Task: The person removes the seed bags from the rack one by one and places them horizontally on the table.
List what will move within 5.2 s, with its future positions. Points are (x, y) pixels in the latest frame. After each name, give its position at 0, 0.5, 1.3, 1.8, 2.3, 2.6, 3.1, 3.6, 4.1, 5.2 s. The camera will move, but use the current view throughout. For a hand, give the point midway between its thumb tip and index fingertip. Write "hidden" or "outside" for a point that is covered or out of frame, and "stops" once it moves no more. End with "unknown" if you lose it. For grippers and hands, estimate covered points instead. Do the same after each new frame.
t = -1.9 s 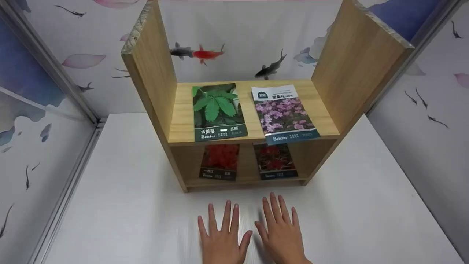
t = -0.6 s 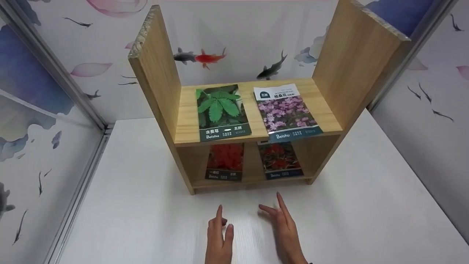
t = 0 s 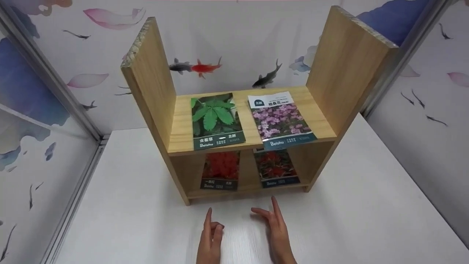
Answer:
seed bag with dense red flowers: (221, 169) (221, 169) (221, 169) (221, 169) (225, 167) (225, 167) (225, 170) (224, 173) (223, 175) (224, 202)
left hand: (220, 216) (217, 202) (208, 189) (206, 186) (215, 183) (217, 184) (213, 186) (211, 190) (209, 195) (208, 221)
right hand: (275, 202) (265, 192) (254, 192) (248, 188) (248, 185) (247, 185) (245, 191) (248, 190) (247, 191) (246, 209)

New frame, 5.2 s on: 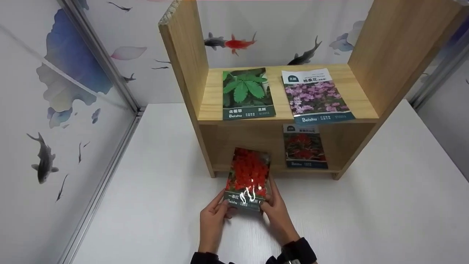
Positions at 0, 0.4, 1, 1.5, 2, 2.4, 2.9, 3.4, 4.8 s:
seed bag with dense red flowers: (248, 177) (248, 182) (236, 193) (226, 198) (222, 205) (209, 205) (200, 207) (194, 207) (192, 208)
left hand: (230, 194) (230, 199) (220, 200) (209, 206) (204, 211) (191, 212) (182, 214) stops
right hand: (269, 188) (269, 193) (258, 203) (248, 209) (242, 213) (228, 215) (218, 214) (212, 214) (206, 215)

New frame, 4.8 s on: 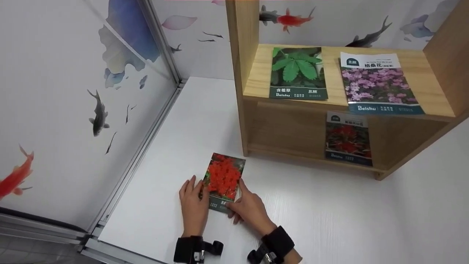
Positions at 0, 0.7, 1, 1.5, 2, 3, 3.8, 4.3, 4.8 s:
left hand: (209, 185) (203, 181) (203, 181) (204, 181) (229, 187) (289, 186) (307, 176) (316, 171) (325, 168)
right hand: (235, 190) (245, 182) (259, 182) (283, 185) (305, 188) (352, 188) (381, 186) (383, 179) (382, 174)

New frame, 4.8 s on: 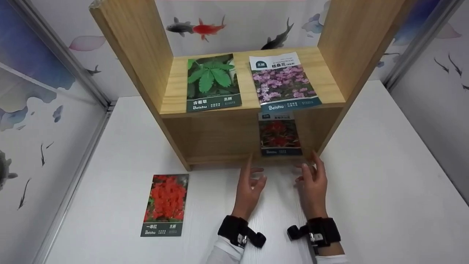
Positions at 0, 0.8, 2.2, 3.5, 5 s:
white-topped seed bag with red balsam flowers: (279, 133) (279, 133) (278, 135) (267, 154) (230, 178)
left hand: (261, 167) (262, 159) (268, 147) (250, 165) (214, 193)
right hand: (311, 160) (309, 153) (299, 143) (288, 167) (251, 190)

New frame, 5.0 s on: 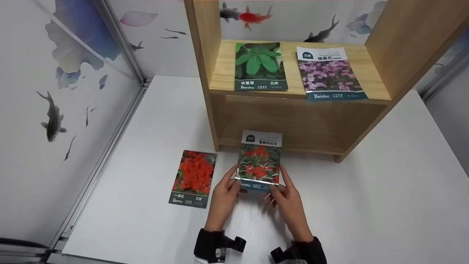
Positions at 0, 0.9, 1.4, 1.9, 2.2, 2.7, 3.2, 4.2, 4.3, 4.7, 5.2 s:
white-topped seed bag with red balsam flowers: (259, 161) (239, 175) (239, 177) (239, 177) (239, 177) (240, 177) (241, 178) (243, 174) stops
left hand: (242, 173) (226, 185) (227, 186) (228, 186) (229, 186) (229, 188) (229, 188) (230, 184) (231, 183) (245, 175) (264, 166)
right hand: (279, 175) (259, 186) (259, 190) (259, 191) (259, 192) (258, 191) (258, 192) (273, 184) (279, 183) (303, 178) (324, 171)

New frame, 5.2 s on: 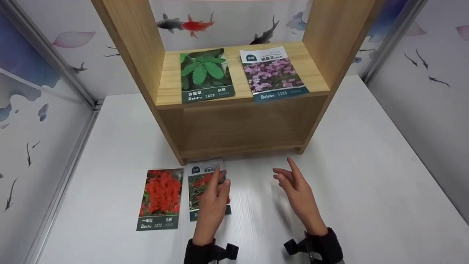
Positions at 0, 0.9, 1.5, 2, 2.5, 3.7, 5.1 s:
seed bag with pink cosmos flowers: (272, 73) (272, 73) (272, 73) (272, 73) (270, 74) (273, 79) (276, 106)
left hand: (228, 173) (250, 127) (252, 97) (253, 90) (254, 86) (256, 90) (254, 118)
right hand: (286, 166) (314, 122) (316, 95) (313, 86) (304, 81) (300, 87) (304, 120)

